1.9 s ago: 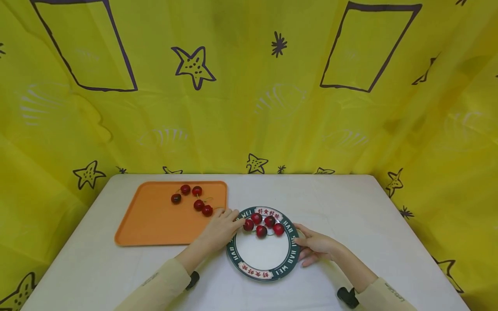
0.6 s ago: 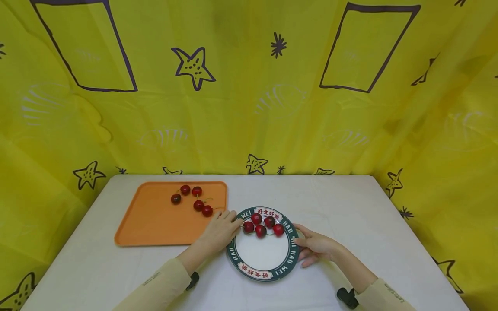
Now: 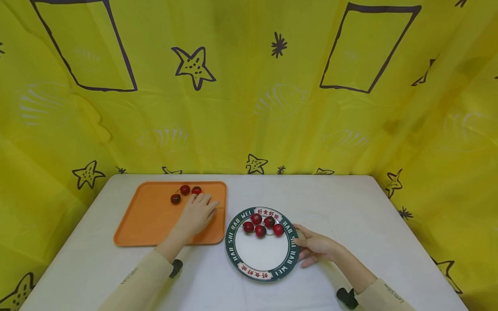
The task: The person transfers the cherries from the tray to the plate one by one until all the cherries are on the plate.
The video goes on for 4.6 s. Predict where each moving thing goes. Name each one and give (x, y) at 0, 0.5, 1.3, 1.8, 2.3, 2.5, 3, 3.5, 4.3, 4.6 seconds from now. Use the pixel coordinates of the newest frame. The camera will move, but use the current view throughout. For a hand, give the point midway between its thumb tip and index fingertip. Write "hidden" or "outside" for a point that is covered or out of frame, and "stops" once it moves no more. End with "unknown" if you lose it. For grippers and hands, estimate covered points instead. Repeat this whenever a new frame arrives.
red cherry: (175, 199) (175, 199) (175, 199) (176, 198) (172, 199) (172, 199) (171, 198) (173, 195) (219, 188) (238, 197)
left hand: (220, 209) (191, 200) (178, 197) (179, 197) (172, 200) (170, 202) (168, 205) (172, 202) (213, 197) (230, 206)

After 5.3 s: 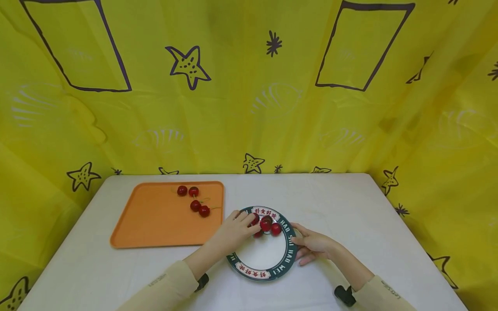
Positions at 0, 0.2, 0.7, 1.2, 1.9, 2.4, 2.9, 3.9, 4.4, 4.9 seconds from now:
red cherry: (265, 225) (269, 232) (270, 240) stops
left hand: (260, 233) (264, 239) (264, 246) (262, 244) (260, 237) (230, 209) (192, 196) (178, 196) (178, 198) (181, 198)

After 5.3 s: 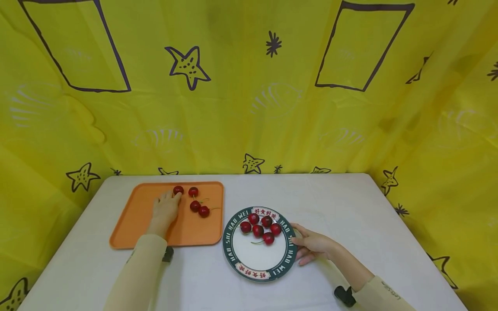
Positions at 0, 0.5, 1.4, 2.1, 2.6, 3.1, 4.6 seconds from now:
red cherry: (178, 190) (194, 183) (227, 210) (245, 232) (248, 237) stops
left hand: (181, 198) (194, 193) (219, 224) (236, 243) (237, 246) (236, 243) (196, 194)

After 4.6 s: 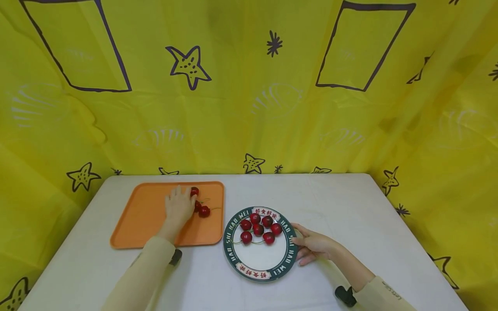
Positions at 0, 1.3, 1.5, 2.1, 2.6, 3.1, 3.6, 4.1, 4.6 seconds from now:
red cherry: (195, 191) (193, 193) (193, 194) (194, 196) (198, 198) (200, 192) (214, 190) (238, 205) (255, 219)
left hand: (196, 194) (192, 199) (191, 199) (189, 198) (192, 198) (197, 193) (210, 195) (232, 209) (250, 225)

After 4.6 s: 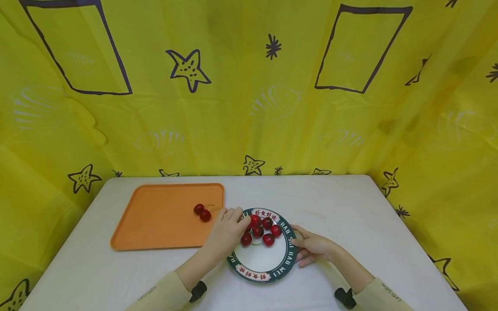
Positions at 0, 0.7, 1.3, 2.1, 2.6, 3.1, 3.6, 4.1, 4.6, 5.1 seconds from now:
red cherry: (254, 220) (277, 246) stops
red cherry: (199, 209) (199, 209) (199, 209) (199, 209) (199, 209) (199, 209) (194, 208) (189, 206) stops
left hand: (250, 226) (275, 247) (276, 254) (270, 253) (268, 238) (231, 214) (211, 211) (199, 206) (187, 206) (181, 208)

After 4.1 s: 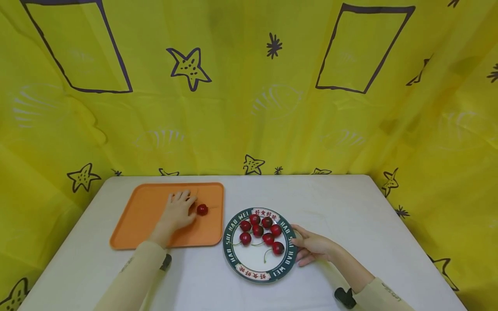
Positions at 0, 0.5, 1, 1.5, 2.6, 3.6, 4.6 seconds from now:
red cherry: (189, 206) (185, 204) (186, 203) (185, 201) (204, 198) (249, 235) (258, 248)
left hand: (199, 206) (187, 205) (181, 208) (180, 207) (196, 201) (242, 236) (248, 249)

